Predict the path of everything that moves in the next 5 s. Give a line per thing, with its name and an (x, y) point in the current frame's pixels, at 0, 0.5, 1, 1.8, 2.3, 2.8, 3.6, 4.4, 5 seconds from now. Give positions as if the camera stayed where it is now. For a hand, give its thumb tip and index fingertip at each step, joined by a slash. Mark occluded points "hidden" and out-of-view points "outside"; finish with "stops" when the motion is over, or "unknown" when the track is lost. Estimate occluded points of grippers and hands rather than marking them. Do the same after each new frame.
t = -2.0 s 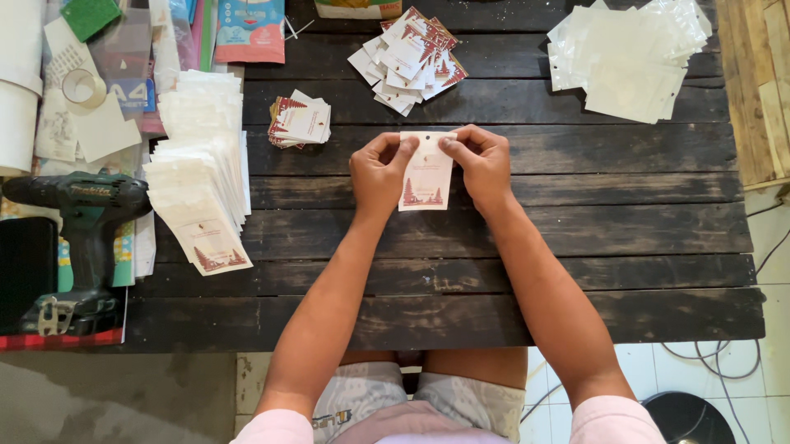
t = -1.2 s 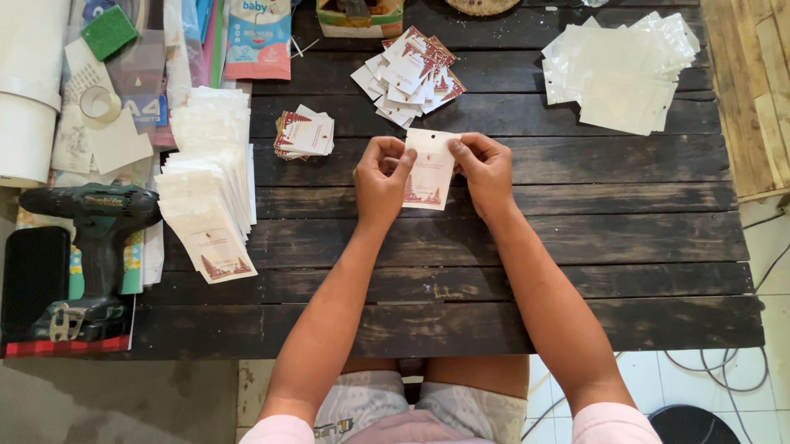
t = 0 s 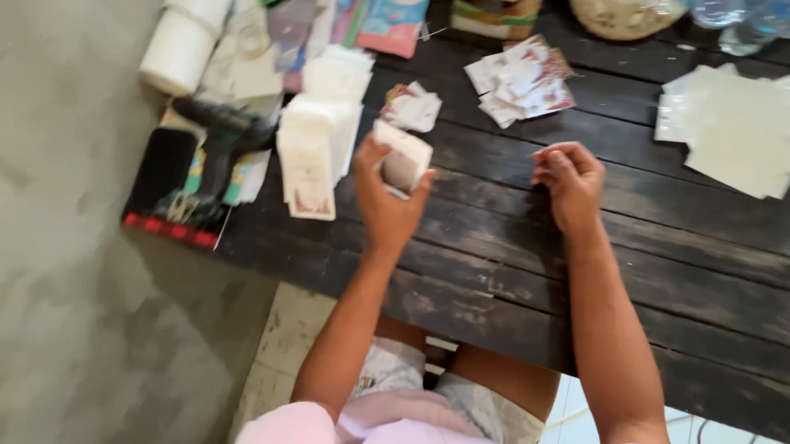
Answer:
white pouch with printed card: (402, 158) (318, 177) (310, 148) (303, 154) (304, 165) stops
white plastic pouch: (741, 158) (741, 158) (741, 158) (741, 158) (763, 161) (735, 161) (698, 156) (528, 153) (518, 172)
left hand: (431, 171)/(388, 150) (337, 192)/(309, 186) (339, 164)/(302, 157) (357, 171)/(313, 157) (530, 159)/(515, 134) (508, 146)/(499, 123) (510, 155)/(501, 129) (519, 177)/(528, 132) (533, 207)/(536, 142)
right hand: (553, 152)/(546, 153) (554, 155)/(545, 160) (557, 155)/(546, 159) (683, 166)/(755, 167) (693, 172)/(722, 173) (677, 174)/(719, 170) (674, 158)/(733, 147) (563, 159)/(559, 160) (548, 163)/(536, 154)

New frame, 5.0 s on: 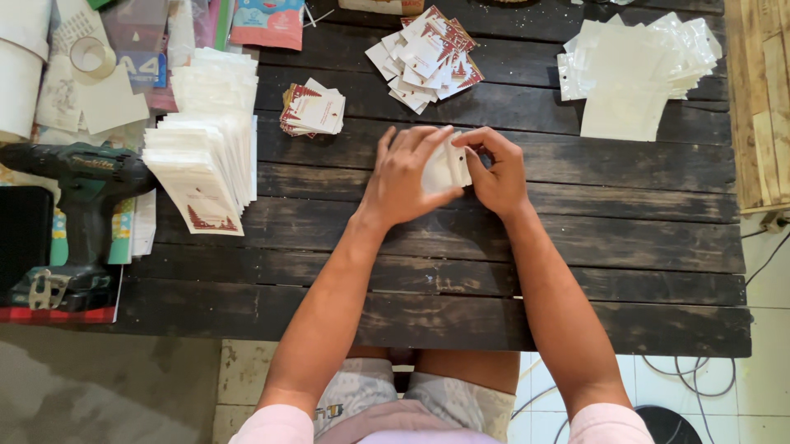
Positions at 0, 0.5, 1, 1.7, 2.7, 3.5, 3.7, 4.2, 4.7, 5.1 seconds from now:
white plastic pouch: (439, 164) (427, 160) (434, 148) (434, 161) (436, 154) (436, 154) (435, 154) (434, 152) (433, 159) (431, 168)
card with red tree print: hidden hidden hidden hidden hidden (429, 70) (418, 67) (432, 70) (482, 139) (469, 151)
left hand: (462, 195)/(451, 128) (447, 167)/(437, 112) (455, 169)/(447, 115) (457, 179)/(449, 125) (445, 175)/(425, 134) (448, 173)/(425, 129) (448, 173)/(425, 130) (449, 174)/(426, 129) (453, 188)/(440, 133) (453, 200)/(445, 142)
right hand: (468, 147)/(454, 140) (454, 151)/(448, 148) (451, 155)/(461, 158) (457, 149)/(462, 161) (455, 121)/(466, 96) (424, 84)/(426, 60) (399, 72)/(432, 68) (434, 93)/(439, 51) (482, 165)/(482, 121) (472, 177)/(462, 138)

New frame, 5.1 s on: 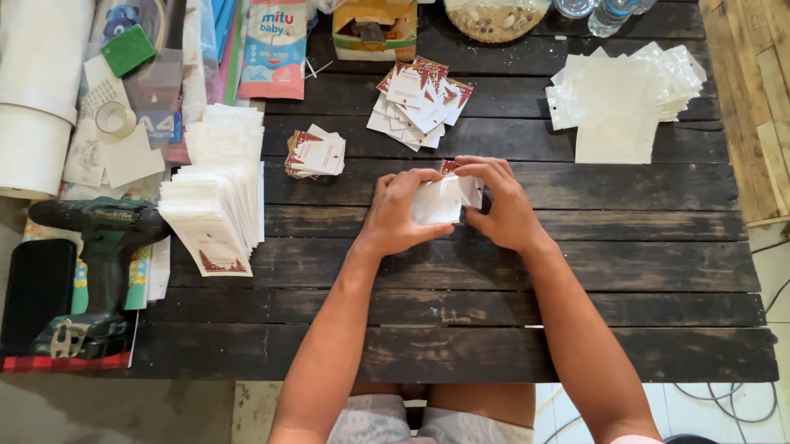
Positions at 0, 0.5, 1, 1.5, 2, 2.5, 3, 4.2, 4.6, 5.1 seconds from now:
card with red tree print: (464, 185) (463, 186) (464, 182) (477, 185) (472, 196) (470, 197) (468, 189) (439, 197) stops
left hand: (452, 234)/(441, 178) (451, 231)/(440, 178) (452, 231)/(439, 177) (455, 216)/(434, 167) (449, 224)/(440, 173) (450, 224)/(440, 173) (450, 220)/(437, 169) (454, 223)/(440, 172) (452, 221)/(441, 172) (461, 225)/(445, 163)
right hand: (469, 210)/(457, 173) (463, 205)/(462, 156) (465, 205)/(461, 156) (473, 200)/(472, 160) (465, 214)/(461, 175) (461, 216)/(458, 177) (486, 185)/(491, 157) (469, 198)/(456, 196) (472, 214)/(448, 203) (463, 197)/(454, 198)

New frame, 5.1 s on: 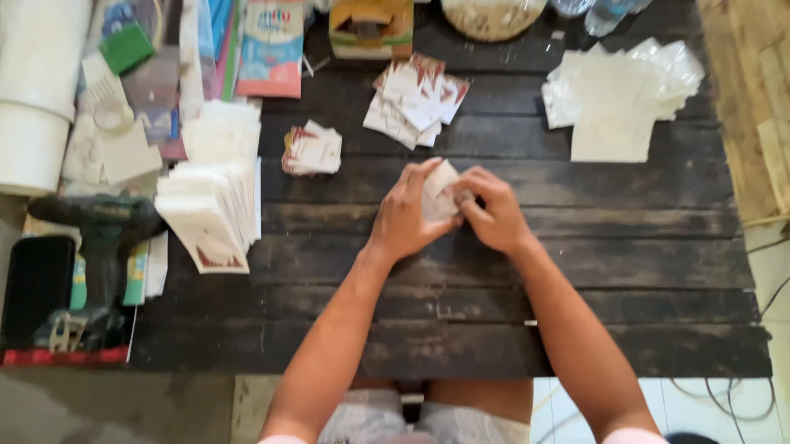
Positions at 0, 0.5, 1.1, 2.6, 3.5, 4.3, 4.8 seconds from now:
white plastic pouch: (437, 194) (449, 212) (440, 211) (233, 252) (199, 243) (210, 250) (210, 250)
card with red tree print: (438, 196) (448, 220) (439, 219) (235, 259) (204, 256) (215, 260) (215, 260)
white plastic pouch: (614, 125) (614, 125) (614, 125) (614, 125) (615, 126) (604, 142) (606, 149)
left hand: (458, 224)/(442, 162) (436, 194)/(434, 185) (432, 186)/(428, 187) (268, 250)/(171, 258) (305, 255)/(244, 231) (411, 178)/(397, 149) (409, 177)/(397, 150)
right hand: (460, 196)/(451, 197) (462, 186)/(460, 170) (458, 184)/(459, 183) (470, 177)/(455, 176) (601, 145)/(658, 136) (599, 148)/(634, 146) (627, 147)/(642, 139)

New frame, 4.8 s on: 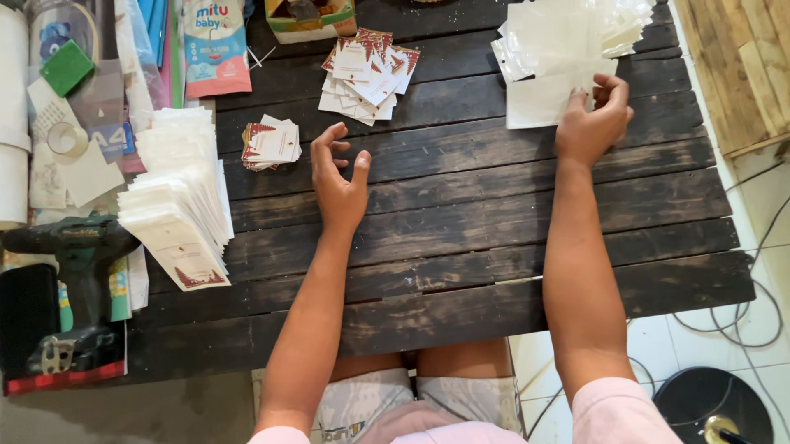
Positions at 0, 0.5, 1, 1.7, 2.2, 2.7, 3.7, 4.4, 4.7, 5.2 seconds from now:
white plastic pouch: (558, 95) (432, 112) (380, 165) (388, 160) (399, 169) (403, 169) (405, 169) (394, 167) stops
card with red tree print: hidden hidden hidden hidden hidden hidden hidden (378, 82) (386, 77) (436, 103)
left hand: (361, 154)/(345, 129) (365, 157)/(346, 129) (413, 191)/(380, 133) (388, 164)/(369, 126) (409, 191)/(391, 133) (421, 196)/(392, 136) (424, 200)/(391, 137) (416, 186)/(387, 137) (418, 184)/(386, 134) (420, 178)/(393, 138)
right hand: (580, 90)/(593, 79) (464, 123)/(460, 120) (414, 167)/(405, 172) (416, 152)/(418, 144) (415, 152)/(422, 145) (416, 149)/(425, 143) (422, 148)/(432, 136) (361, 108)/(381, 80) (379, 106)/(393, 72) (434, 135)/(436, 92)

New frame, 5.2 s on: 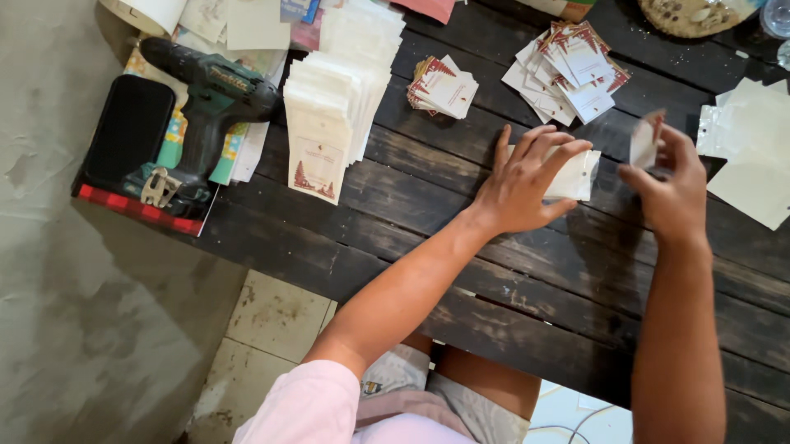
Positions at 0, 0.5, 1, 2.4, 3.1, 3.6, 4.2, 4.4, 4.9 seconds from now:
white plastic pouch: (563, 174) (563, 169) (563, 173) (574, 179) (575, 183) (580, 189) (575, 215) stops
card with red tree print: (646, 141) (634, 174) (617, 191) (581, 181) (580, 185) (577, 193) (569, 224) stops
left hand: (575, 202)/(587, 151) (564, 201)/(591, 142) (564, 208)/(597, 149) (565, 210)/(597, 150) (570, 206)/(603, 156) (590, 203)/(605, 156) (565, 188)/(560, 186) (578, 183)/(572, 183) (588, 187)/(580, 190)
right hand: (623, 170)/(650, 129) (610, 197)/(660, 149) (609, 209)/(624, 169) (604, 202)/(619, 176) (583, 206)/(593, 186) (592, 199)/(588, 195) (596, 191)/(613, 173) (587, 192)/(606, 170) (589, 189)/(585, 190)

